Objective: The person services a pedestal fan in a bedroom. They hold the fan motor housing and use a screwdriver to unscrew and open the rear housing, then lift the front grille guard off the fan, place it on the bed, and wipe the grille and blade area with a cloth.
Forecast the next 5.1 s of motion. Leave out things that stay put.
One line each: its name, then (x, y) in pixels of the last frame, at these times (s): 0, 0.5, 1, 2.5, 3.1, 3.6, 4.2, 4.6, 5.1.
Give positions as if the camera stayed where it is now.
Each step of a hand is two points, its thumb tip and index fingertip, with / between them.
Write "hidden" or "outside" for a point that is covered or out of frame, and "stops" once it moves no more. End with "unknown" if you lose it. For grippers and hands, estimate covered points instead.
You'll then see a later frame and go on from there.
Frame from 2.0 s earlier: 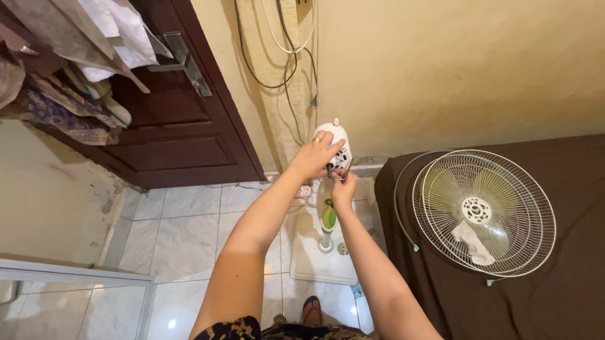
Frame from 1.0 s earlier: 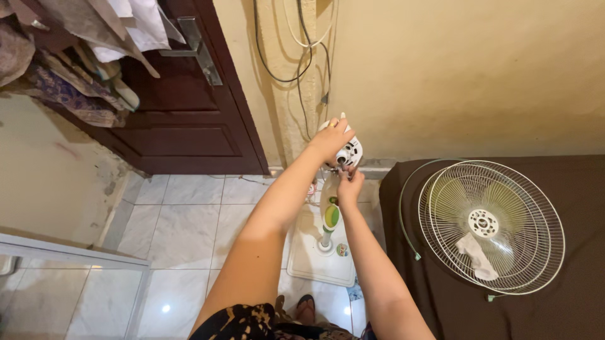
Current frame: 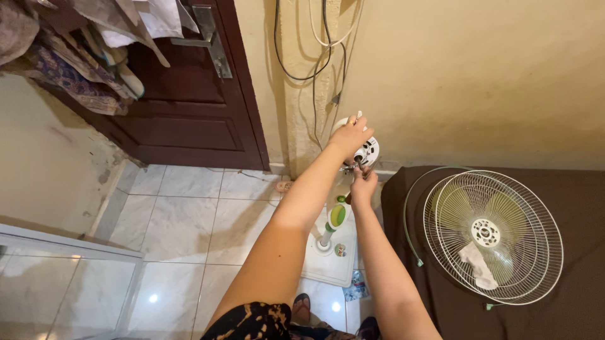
white pedestal fan motor head: (359, 144) (361, 141) (360, 143) (357, 147) (357, 145) (359, 151) (359, 157) (360, 155) (357, 152)
brown-handled screwdriver: (360, 179) (360, 177) (365, 172) (369, 165) (370, 163) (374, 170) (370, 178) (372, 176) (370, 170)
left hand: (346, 161)/(368, 134) (349, 159)/(370, 132) (352, 162)/(367, 128) (338, 152)/(336, 160) (339, 152)/(337, 163) (343, 157)/(339, 170) (343, 160)/(342, 177) (343, 155)/(343, 177) (348, 169)/(336, 159)
right hand: (357, 161)/(361, 162) (356, 158)/(357, 159) (355, 163)/(384, 154) (356, 165)/(378, 159) (357, 164)/(380, 158) (358, 171)/(380, 163) (359, 178)/(375, 179) (361, 175)/(378, 174) (353, 171)/(374, 171)

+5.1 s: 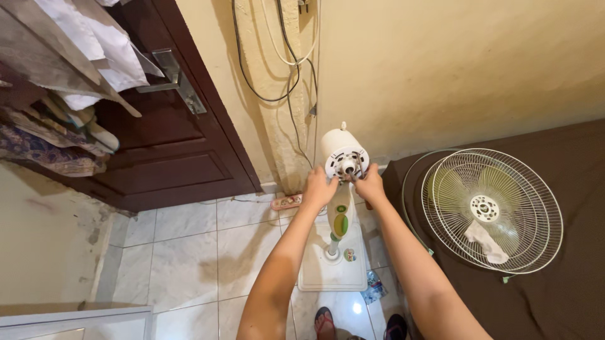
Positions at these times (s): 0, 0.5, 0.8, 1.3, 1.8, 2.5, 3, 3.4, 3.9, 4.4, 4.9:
brown-handled screwdriver: (361, 171) (361, 179) (363, 180) (369, 197) (366, 197) (357, 192) (362, 190) (362, 190) (367, 194) (364, 196) (364, 203)
left hand: (339, 175)/(325, 167) (338, 186)/(340, 147) (346, 185)/(343, 145) (347, 184)/(346, 145) (348, 183)/(344, 145) (342, 180)/(342, 144) (345, 177)/(346, 143) (344, 176)/(347, 143) (345, 176)/(349, 143) (345, 176)/(348, 143) (348, 175)/(331, 153)
right hand: (345, 175)/(365, 171) (344, 178)/(357, 176) (346, 175)/(363, 171) (353, 179)/(365, 181) (354, 178)/(358, 180) (351, 201)/(354, 186) (358, 202)/(359, 188) (358, 200)/(357, 187) (363, 201)/(361, 188) (359, 198)/(357, 184) (356, 194)/(357, 185)

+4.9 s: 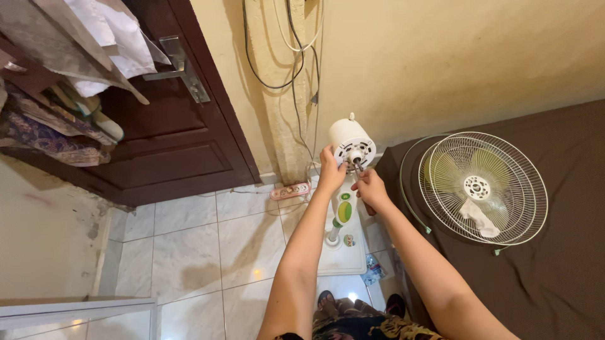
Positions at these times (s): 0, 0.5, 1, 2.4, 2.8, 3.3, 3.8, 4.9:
brown-handled screwdriver: (364, 187) (365, 186) (363, 188) (354, 182) (356, 182) (356, 178) (355, 181) (353, 176)
left hand: (348, 161)/(331, 140) (355, 165)/(346, 168) (357, 164)/(358, 169) (353, 160)/(361, 163) (353, 163)/(358, 167) (353, 160)/(358, 163) (351, 158)/(359, 163) (356, 131)/(320, 141)
right hand: (356, 179)/(357, 171) (353, 171)/(353, 174) (352, 166)/(352, 175) (354, 185)/(362, 186) (359, 191)/(362, 183) (358, 185)/(365, 177) (352, 189)/(361, 186) (358, 190)/(356, 178)

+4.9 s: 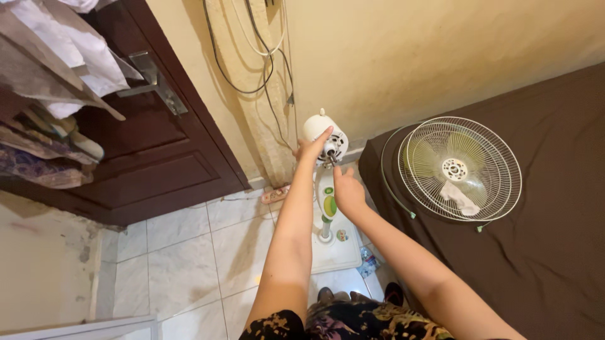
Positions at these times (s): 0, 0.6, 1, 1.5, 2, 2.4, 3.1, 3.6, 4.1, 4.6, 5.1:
brown-handled screwdriver: (336, 171) (336, 175) (339, 172) (341, 179) (340, 175) (343, 177) stops
right hand: (342, 184)/(339, 173) (334, 176)/(337, 170) (343, 179)/(340, 170) (342, 175)/(339, 172) (335, 176)/(334, 180) (337, 173)/(343, 170) (347, 172)/(345, 172) (346, 181)/(347, 177) (345, 181)/(347, 175) (344, 180)/(346, 175) (339, 168)/(340, 175)

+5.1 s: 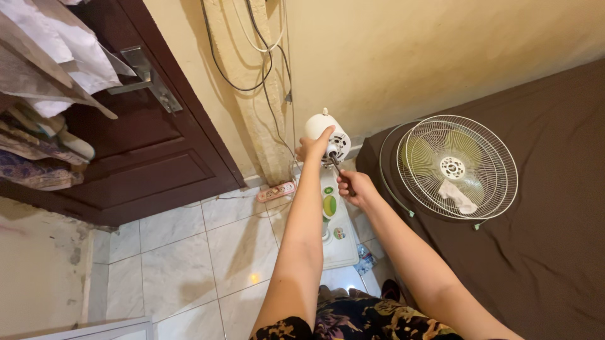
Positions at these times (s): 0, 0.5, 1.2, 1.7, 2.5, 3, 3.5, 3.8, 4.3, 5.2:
brown-handled screwdriver: (343, 178) (340, 171) (339, 172) (335, 171) (333, 170) (330, 171) (338, 180) (335, 176) (339, 172) (337, 136)
left hand: (335, 126)/(303, 140) (335, 126)/(303, 140) (336, 127)/(306, 142) (333, 129)/(314, 144) (329, 126)/(311, 143) (329, 123)/(315, 134) (298, 154)/(300, 149) (321, 173)/(321, 169) (322, 173)/(323, 172) (321, 135)/(317, 116)
right hand: (338, 167)/(339, 173) (344, 178)/(346, 174) (343, 180)/(339, 171) (334, 176)/(334, 168) (337, 179)/(335, 171) (327, 172)/(326, 168) (333, 177)/(335, 184) (321, 181)/(321, 177) (325, 178)/(329, 178) (333, 148)/(333, 143)

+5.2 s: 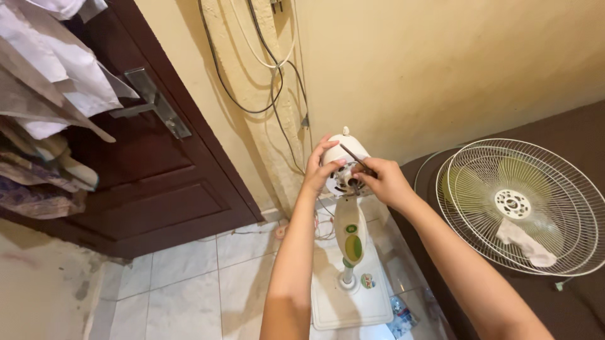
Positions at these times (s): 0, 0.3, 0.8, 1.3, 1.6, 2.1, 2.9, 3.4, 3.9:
white pedestal fan motor head: (345, 164) (349, 162) (351, 155) (355, 155) (357, 155) (360, 157) (349, 160) (353, 172) (357, 175)
brown-handled screwdriver: (361, 162) (355, 152) (342, 153) (340, 154) (342, 154) (345, 156) (351, 161) (362, 174) (368, 211)
left hand: (343, 162)/(339, 141) (346, 153)/(342, 136) (348, 145)/(338, 131) (351, 144)/(341, 130) (355, 144)/(343, 131) (358, 146)/(346, 132) (350, 163)/(339, 143) (349, 194)/(348, 168) (345, 193)/(346, 167)
right hand: (357, 177)/(357, 171) (357, 169)/(356, 164) (349, 166)/(347, 165) (350, 163)/(350, 164) (351, 162)/(351, 164) (355, 165)/(355, 165) (350, 178)/(362, 167) (355, 191)/(364, 187) (363, 221)/(364, 209)

